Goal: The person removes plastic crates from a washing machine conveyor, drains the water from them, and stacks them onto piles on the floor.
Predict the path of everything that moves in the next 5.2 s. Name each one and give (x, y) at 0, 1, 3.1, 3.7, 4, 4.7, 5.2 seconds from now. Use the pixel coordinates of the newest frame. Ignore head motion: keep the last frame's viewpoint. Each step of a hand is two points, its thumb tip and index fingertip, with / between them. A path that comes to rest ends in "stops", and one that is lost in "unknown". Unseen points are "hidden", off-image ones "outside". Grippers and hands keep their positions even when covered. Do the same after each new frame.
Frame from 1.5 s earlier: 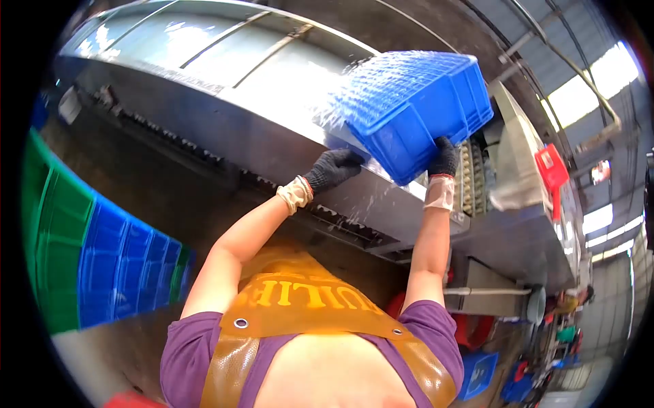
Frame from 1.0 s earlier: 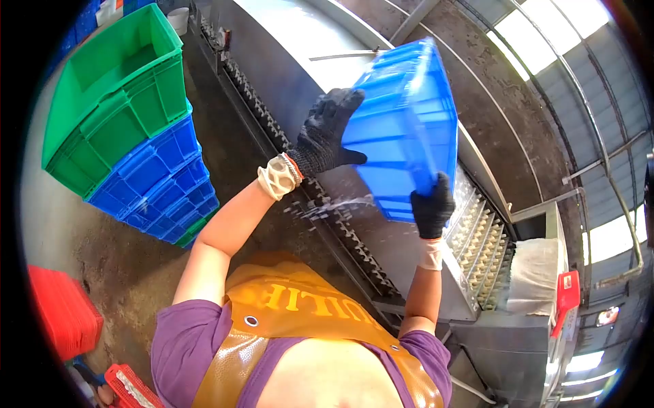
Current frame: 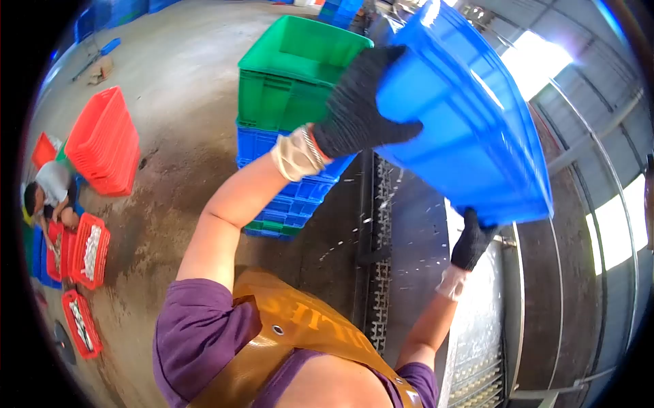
blue plastic crate: (465, 122) (327, 52) stops
blue plastic crate: hidden outside (502, 395) (508, 294) (489, 282) (548, 217) outside
left hand: (415, 127)/(397, 53) (270, 159)/(269, 145) (456, 367)/(465, 362) (471, 285)/(495, 248) (430, 290)/(440, 249) (545, 225)/(577, 162) outside
right hand: (471, 209)/(494, 201) (365, 254)/(368, 245) outside (490, 333)/(508, 326) (463, 326)/(475, 310) (508, 288)/(520, 283) (439, 48)/(468, 46)

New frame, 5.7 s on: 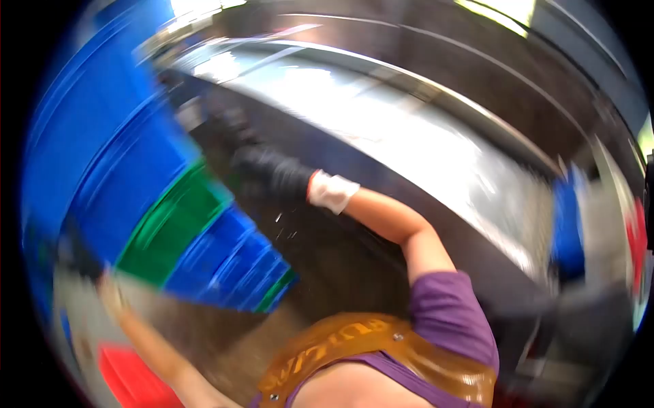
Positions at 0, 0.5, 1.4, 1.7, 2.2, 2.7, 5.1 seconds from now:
blue plastic crate: (567, 226) (585, 228) (575, 219) (559, 211) (508, 183) (414, 223) hidden
left hand: (94, 245)/(79, 242) (386, 286)/(392, 272) (366, 301)/(365, 289) (365, 298)/(364, 287) (359, 279)/(352, 255) (388, 247)/(353, 213) unknown
right hand: (249, 182)/(238, 165) (555, 254)/(560, 255) (552, 246)/(550, 242) (542, 246)/(546, 248) (517, 201)/(533, 185) (467, 232)/(493, 207) unknown

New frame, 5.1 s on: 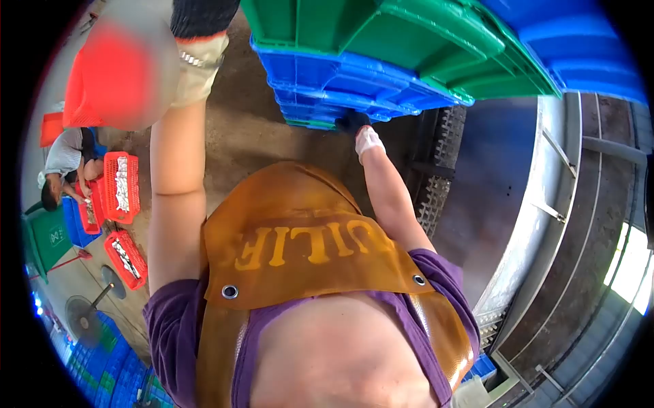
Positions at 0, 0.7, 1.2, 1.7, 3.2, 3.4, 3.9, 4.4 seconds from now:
stack of blue and green crates: hidden (324, 8) outside outside outside outside outside outside

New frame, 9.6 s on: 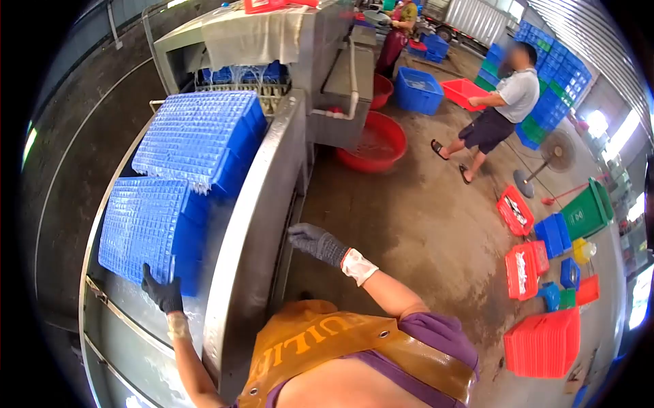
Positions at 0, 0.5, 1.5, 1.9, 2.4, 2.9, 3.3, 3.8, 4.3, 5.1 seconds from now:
blue plastic crate: (153, 233) (145, 218) (147, 302) (312, 398) (374, 367) (364, 333) (364, 333) (364, 333) (364, 333) hidden
blue plastic crate: (199, 140) (199, 140) (199, 140) (199, 140) (199, 140) (199, 140) (218, 96) (262, 43) (294, 114) (383, 350)
left hand: (173, 279)/(144, 263) (160, 246)/(144, 236) (211, 255)/(192, 247) (396, 322)/(401, 337) (451, 309)/(455, 314) (256, 248)/(228, 254) (221, 164)/(195, 161) (223, 118)/(206, 127) (290, 197)/(283, 231) (377, 299)/(379, 303)
right hand: (295, 241)/(292, 232) (200, 238)/(197, 243) (193, 249)/(191, 276) (314, 389)/(296, 394) (397, 347)/(393, 361) (267, 192)/(258, 190) (284, 108)/(280, 107) (262, 114)/(256, 108) (292, 200)/(281, 207) (233, 187)/(224, 189)

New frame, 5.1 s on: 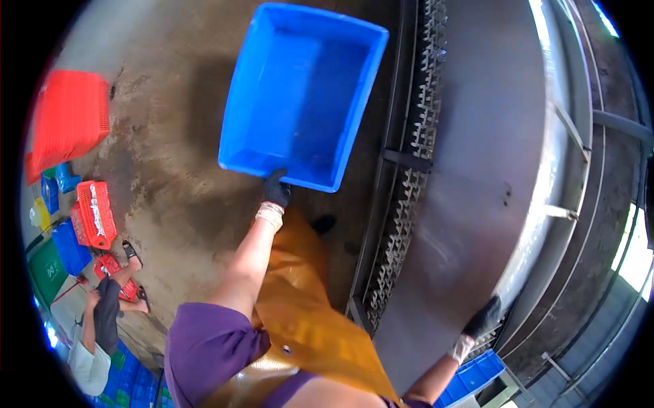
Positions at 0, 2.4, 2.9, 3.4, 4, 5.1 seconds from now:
blue plastic crate: (301, 97) (336, 355) (336, 355) (336, 355) (336, 355) hidden
blue plastic crate: (470, 377) (471, 375) (490, 368) (545, 350) (495, 359) (260, 98)
left hand: (285, 173)/(280, 166) (304, 194)/(298, 190) (301, 192)/(296, 185) (325, 216)/(330, 199) (368, 270)/(371, 255) (244, 164)/(245, 161)
right hand: (490, 303)/(496, 298) (430, 369)/(433, 367) (483, 377)/(469, 378) (517, 380)/(529, 387) (408, 374)/(421, 380) (452, 332)/(472, 337)

